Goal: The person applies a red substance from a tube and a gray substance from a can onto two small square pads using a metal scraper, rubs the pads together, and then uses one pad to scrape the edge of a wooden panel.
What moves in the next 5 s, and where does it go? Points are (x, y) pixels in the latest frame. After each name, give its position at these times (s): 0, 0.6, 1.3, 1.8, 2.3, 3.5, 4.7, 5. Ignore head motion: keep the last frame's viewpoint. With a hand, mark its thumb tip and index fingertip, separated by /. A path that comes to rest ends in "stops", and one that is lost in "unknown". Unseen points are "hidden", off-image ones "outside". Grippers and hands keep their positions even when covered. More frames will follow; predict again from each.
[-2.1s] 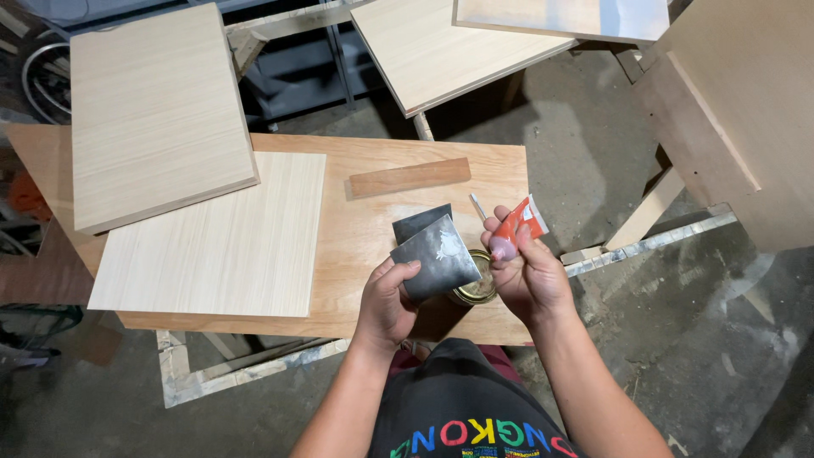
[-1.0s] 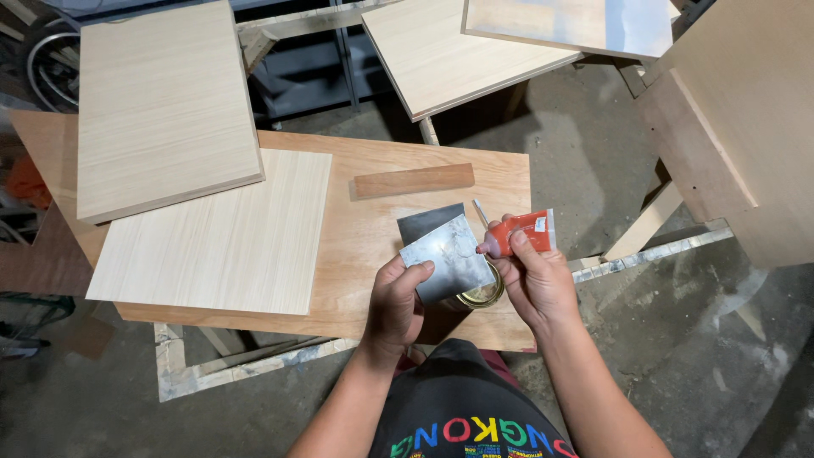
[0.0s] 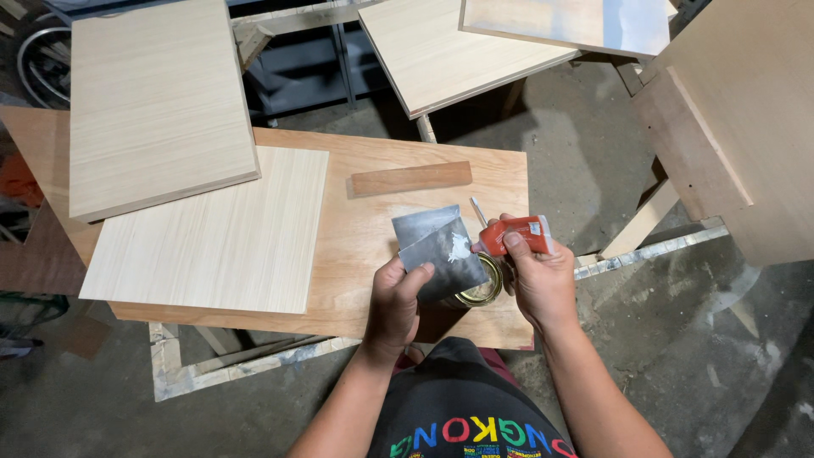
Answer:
red hardener tube: (515, 237) (512, 239) (485, 219) (397, 244) (385, 269) (508, 256) stops
square metal scraper plate: (443, 261) (443, 260) (412, 255) (346, 274) (341, 300) (661, 300) (674, 242) (675, 238)
dark square metal scraper plate: (424, 225) (424, 226) (392, 223) (321, 242) (318, 268) (685, 258) (774, 251) (768, 231)
left hand: (440, 264)/(440, 257) (441, 265)/(445, 253) (407, 260)/(410, 244) (332, 280)/(333, 259) (327, 312)/(330, 294) (657, 286)/(665, 281) (669, 226)/(670, 224) (668, 222)/(671, 221)
right hand: (501, 230)/(500, 217) (503, 234)/(505, 219) (478, 216)/(475, 214) (402, 247)/(410, 227) (387, 267)/(400, 241) (701, 303)/(690, 257) (786, 246)/(790, 243) (772, 219)/(775, 202)

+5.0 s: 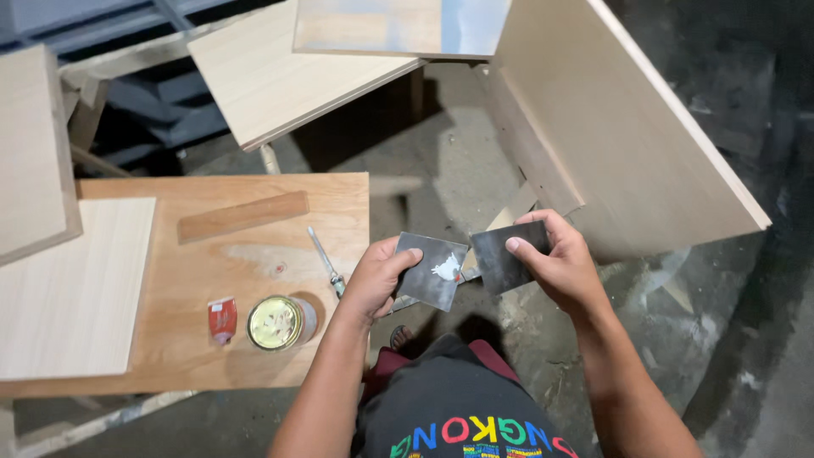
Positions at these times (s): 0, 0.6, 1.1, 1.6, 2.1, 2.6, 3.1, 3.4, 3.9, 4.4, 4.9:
square metal scraper plate: (430, 270) (445, 271) (451, 283) (445, 285) (437, 272) (438, 263) (431, 241) (443, 234) (457, 233) (459, 240) (463, 246)
dark square metal scraper plate: (510, 256) (503, 252) (497, 261) (483, 264) (486, 260) (476, 258) (514, 234) (495, 250) (504, 237) (507, 234) (507, 230)
left hand: (421, 254)/(425, 251) (441, 254)/(445, 253) (449, 262)/(453, 261) (444, 266)/(448, 265) (434, 258)/(436, 257) (435, 250)/(439, 249) (416, 226)/(418, 230) (426, 230)/(426, 224) (443, 228)/(444, 220) (445, 227)/(446, 225) (447, 232)/(447, 229)
right hand: (511, 242)/(516, 224) (502, 243)/(500, 223) (495, 253)/(490, 235) (475, 258)/(475, 245) (484, 251)/(479, 236) (474, 247)/(476, 236) (504, 235)/(514, 225) (514, 272)/(492, 266) (525, 254)/(498, 236) (513, 248)/(495, 230) (514, 249)/(495, 226)

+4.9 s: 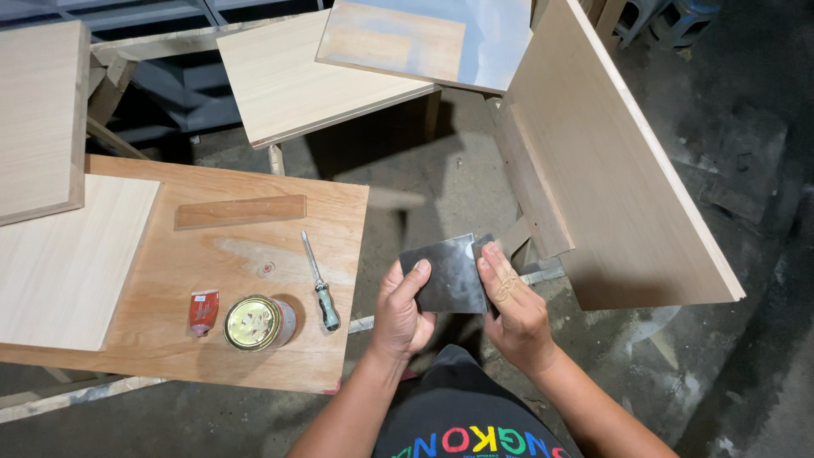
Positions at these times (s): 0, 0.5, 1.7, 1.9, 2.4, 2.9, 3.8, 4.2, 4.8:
square metal scraper plate: (443, 275) (428, 274) (419, 278) (412, 278) (420, 283) stops
dark square metal scraper plate: (487, 266) (525, 252) (443, 288) (465, 283) (469, 283) (465, 292) stops
left hand: (430, 258)/(430, 256) (418, 256)/(419, 255) (412, 257)/(415, 257) (405, 259)/(408, 258) (414, 265)/(417, 263) (412, 267)/(418, 265) (417, 272)/(421, 271) (417, 269)/(420, 269) (415, 266)/(416, 264)
right hand: (492, 285)/(475, 260) (528, 247)/(531, 224) (486, 281)/(451, 276) (485, 299)/(441, 291) (495, 301)/(446, 295) (504, 301)/(446, 306) (502, 307)/(447, 316) (504, 299)/(448, 308) (498, 309)/(448, 312)

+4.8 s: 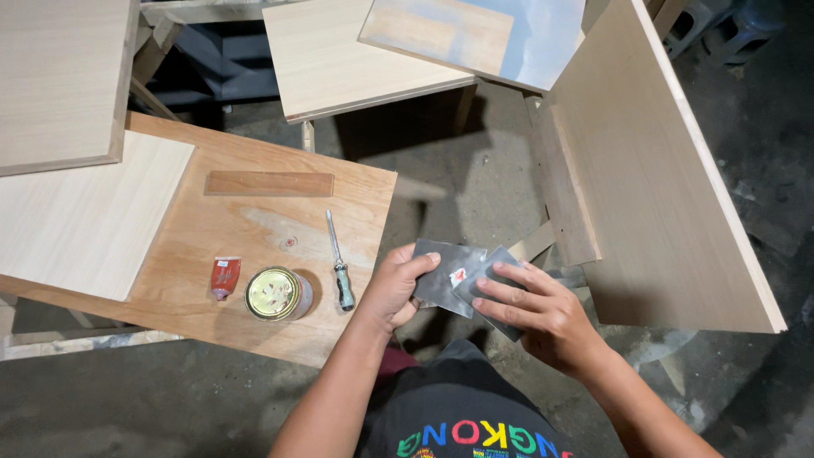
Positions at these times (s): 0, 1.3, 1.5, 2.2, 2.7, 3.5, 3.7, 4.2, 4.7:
square metal scraper plate: (446, 275) (450, 277) (451, 276) (451, 267) (454, 268) (464, 278) (461, 280) (454, 274) (448, 249)
dark square metal scraper plate: (496, 290) (494, 294) (497, 288) (499, 283) (501, 278) (520, 271) (507, 271) (488, 289) (497, 271)
left hand: (442, 257)/(444, 255) (451, 258)/(453, 258) (450, 255)/(453, 256) (445, 247)/(446, 247) (449, 247)/(455, 251) (459, 253)/(470, 267) (458, 252)/(464, 271) (449, 248)/(455, 263) (437, 239)/(436, 234)
right hand: (525, 309)/(475, 306) (522, 312)/(474, 310) (531, 306)/(480, 304) (526, 303)/(479, 301) (528, 303)/(481, 294) (521, 267)/(520, 261) (512, 272)/(511, 262) (492, 290)/(488, 282) (505, 295)/(502, 282)

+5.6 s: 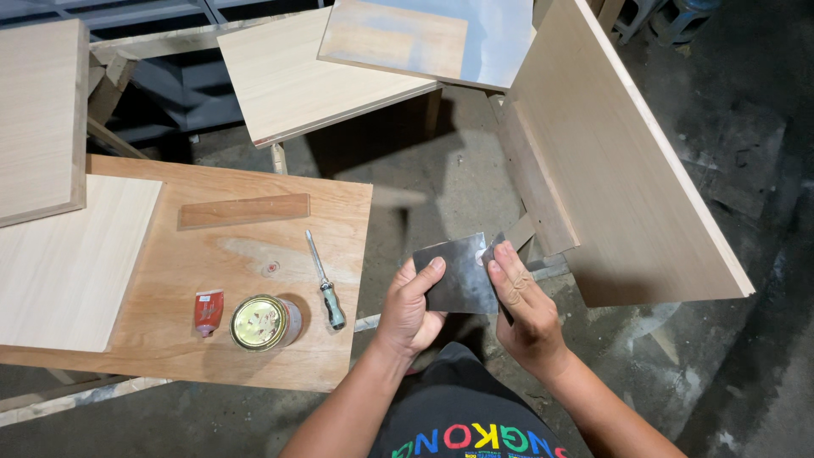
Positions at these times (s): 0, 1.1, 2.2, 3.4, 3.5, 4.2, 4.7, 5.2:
square metal scraper plate: (454, 274) (445, 281) (445, 288) (472, 282) (474, 282) (479, 285) (494, 277) (508, 286)
dark square metal scraper plate: (499, 270) (544, 266) (520, 268) (538, 277) (540, 280) (537, 302) (573, 301) (553, 303)
left hand: (442, 257)/(444, 256) (438, 263)/(440, 261) (445, 263)/(448, 265) (475, 258)/(479, 261) (477, 258)/(481, 261) (481, 262)/(484, 264) (487, 262)/(484, 264) (503, 274)/(502, 267)
right hand: (501, 285)/(488, 265) (543, 254)/(549, 240) (524, 262)/(526, 248) (541, 270)/(546, 256) (544, 273)/(548, 259) (538, 296)/(545, 283) (568, 312)/(578, 302) (560, 331)/(550, 299)

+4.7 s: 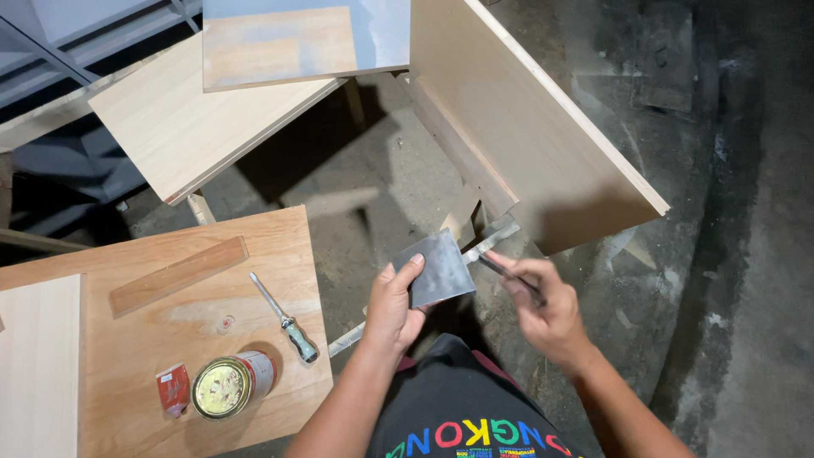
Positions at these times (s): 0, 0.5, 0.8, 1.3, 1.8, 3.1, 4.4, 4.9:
square metal scraper plate: (434, 268) (447, 275) (450, 279) (438, 267) (445, 275) (427, 268) (440, 290) (439, 293)
dark square metal scraper plate: (506, 274) (490, 280) (490, 280) (534, 267) (525, 270) (474, 287) (495, 298) (491, 297)
left hand: (422, 256)/(421, 258) (438, 264)/(437, 257) (439, 268)/(439, 258) (433, 254)/(432, 247) (445, 260)/(449, 250) (424, 254)/(426, 250) (442, 277)/(442, 270) (439, 277)/(438, 271)
right hand: (505, 286)/(510, 274) (505, 304)/(483, 279) (502, 300)/(486, 276) (537, 266)/(540, 249) (528, 264)/(527, 251) (496, 291)/(457, 281) (515, 318)/(472, 307) (512, 315)/(471, 306)

